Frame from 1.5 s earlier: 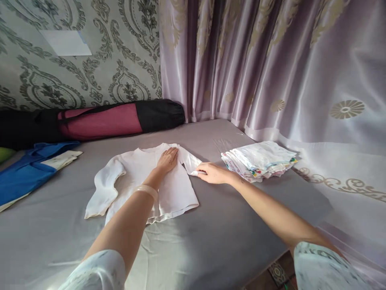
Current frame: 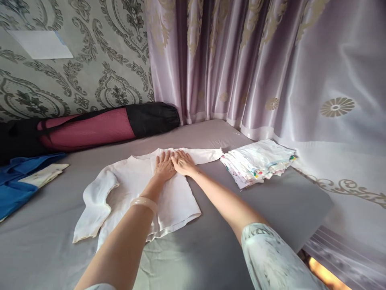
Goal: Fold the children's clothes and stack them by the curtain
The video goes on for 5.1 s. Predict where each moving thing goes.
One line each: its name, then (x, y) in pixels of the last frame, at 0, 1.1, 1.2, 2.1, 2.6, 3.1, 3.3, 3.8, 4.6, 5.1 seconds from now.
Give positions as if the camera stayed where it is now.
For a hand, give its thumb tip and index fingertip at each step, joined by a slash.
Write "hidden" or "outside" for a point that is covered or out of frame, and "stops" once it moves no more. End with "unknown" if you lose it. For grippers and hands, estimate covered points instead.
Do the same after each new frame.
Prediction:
left hand: (176, 163)/(174, 153) (157, 191)/(156, 177) (150, 198)/(151, 182) (102, 211)/(86, 219) (54, 209)/(49, 209) unknown
right hand: (171, 158)/(174, 153) (165, 160)/(165, 152) (153, 161)/(158, 152) (151, 161)/(158, 151) (119, 172)/(122, 163) (106, 173)/(119, 162) (106, 176)/(118, 163) (112, 169)/(122, 160) (159, 158)/(162, 149) (162, 179)/(164, 166)

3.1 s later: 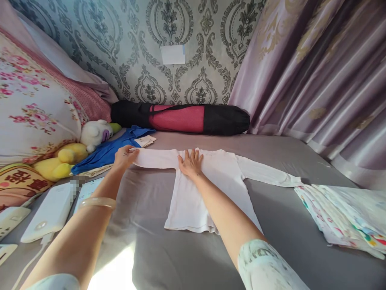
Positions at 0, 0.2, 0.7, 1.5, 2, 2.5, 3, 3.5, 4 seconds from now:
right hand: (179, 156)/(187, 150) (178, 158)/(186, 151) (184, 154)/(190, 149) (220, 159)/(223, 152) (222, 181)/(223, 169) (222, 183)/(222, 171) (216, 212)/(212, 193) (254, 205)/(251, 209) (252, 226)/(260, 235)

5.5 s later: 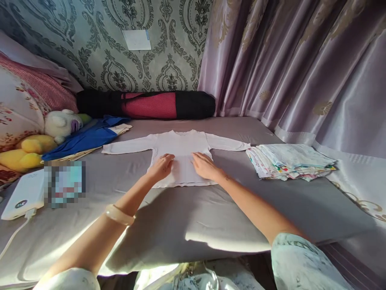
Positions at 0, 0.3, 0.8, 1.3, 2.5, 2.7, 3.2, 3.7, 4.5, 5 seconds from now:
left hand: (170, 161)/(174, 160) (174, 162)/(169, 153) (175, 168)/(169, 156) (177, 171)/(171, 161) (198, 165)/(200, 166) (176, 156)/(173, 151) (176, 157)/(169, 150) (176, 158)/(168, 149) (175, 158)/(167, 150) (176, 156)/(170, 155)
right hand: (194, 160)/(192, 159) (190, 163)/(192, 153) (187, 171)/(186, 159) (189, 166)/(185, 161) (209, 144)/(204, 145) (191, 143)/(191, 138) (187, 137)/(192, 132) (165, 139)/(167, 133) (204, 136)/(207, 133) (212, 139)/(212, 136)

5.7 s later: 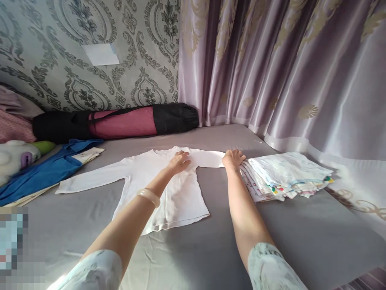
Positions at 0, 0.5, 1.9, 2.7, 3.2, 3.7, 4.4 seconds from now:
left hand: (189, 162)/(190, 155) (196, 163)/(191, 151) (184, 155)/(179, 148) (152, 154)/(155, 156) (155, 151)/(158, 156) (153, 163)/(156, 153) (152, 163)/(149, 155)
right hand: (228, 155)/(227, 154) (230, 157)/(227, 154) (209, 131)/(210, 133) (164, 146)/(163, 147) (156, 152)/(154, 160) unknown

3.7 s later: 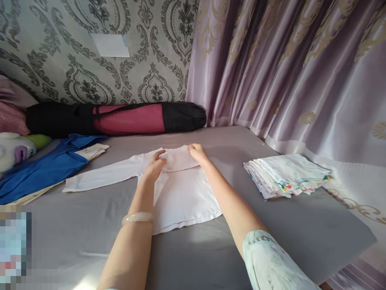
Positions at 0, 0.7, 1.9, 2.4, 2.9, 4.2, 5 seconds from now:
left hand: (166, 162)/(166, 151) (163, 161)/(159, 153) (172, 163)/(171, 157) (176, 162)/(175, 156) (172, 161)/(168, 156) (160, 163)/(162, 154) (148, 162)/(149, 152)

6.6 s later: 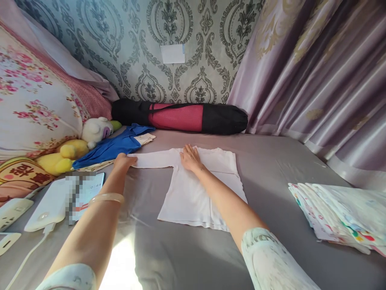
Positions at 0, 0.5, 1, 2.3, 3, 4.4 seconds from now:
left hand: (136, 159)/(132, 160) (132, 150)/(129, 148) (145, 139)/(142, 136) (186, 158)/(185, 152) (199, 157)/(197, 150) (195, 156)/(189, 152)
right hand: (181, 152)/(183, 148) (168, 158)/(172, 151) (177, 147)/(177, 142) (217, 157)/(214, 155) (207, 159)/(205, 150) (209, 161)/(215, 154)

